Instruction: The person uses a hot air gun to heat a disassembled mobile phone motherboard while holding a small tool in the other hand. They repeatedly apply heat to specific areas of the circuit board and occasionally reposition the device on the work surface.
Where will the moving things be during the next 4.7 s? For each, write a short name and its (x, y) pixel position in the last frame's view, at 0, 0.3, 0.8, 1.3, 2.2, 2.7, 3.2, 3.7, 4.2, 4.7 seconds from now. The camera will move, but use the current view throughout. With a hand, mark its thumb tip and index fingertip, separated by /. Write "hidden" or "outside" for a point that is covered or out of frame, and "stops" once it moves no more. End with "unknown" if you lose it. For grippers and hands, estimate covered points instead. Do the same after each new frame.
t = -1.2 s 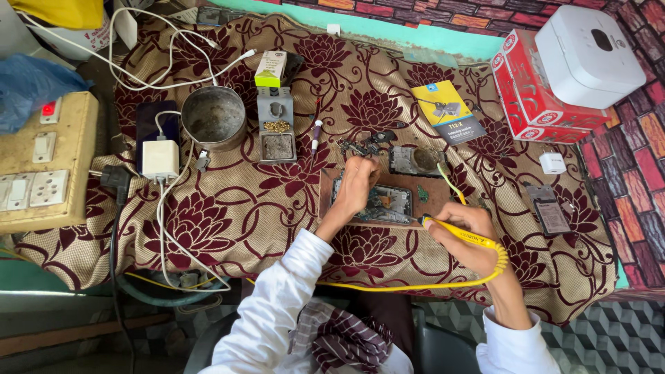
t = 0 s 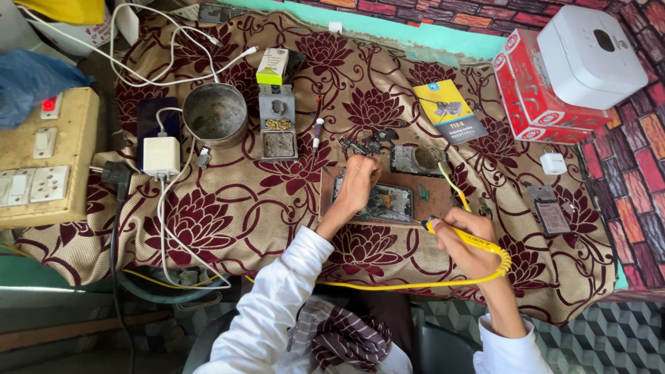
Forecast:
yellow soldering iron: (461, 235) (462, 235) (460, 235) (457, 238) (457, 231) (453, 236) (455, 228) (451, 232) (454, 220) (453, 233)
right hand: (437, 225)/(446, 240) (438, 226)/(447, 241) (434, 227)/(441, 237) (428, 231)/(440, 239) (432, 223)/(442, 236) (425, 231)/(436, 237) (428, 219)/(440, 231) (422, 227)/(433, 232) (427, 213)/(441, 228) (425, 227)/(437, 234)

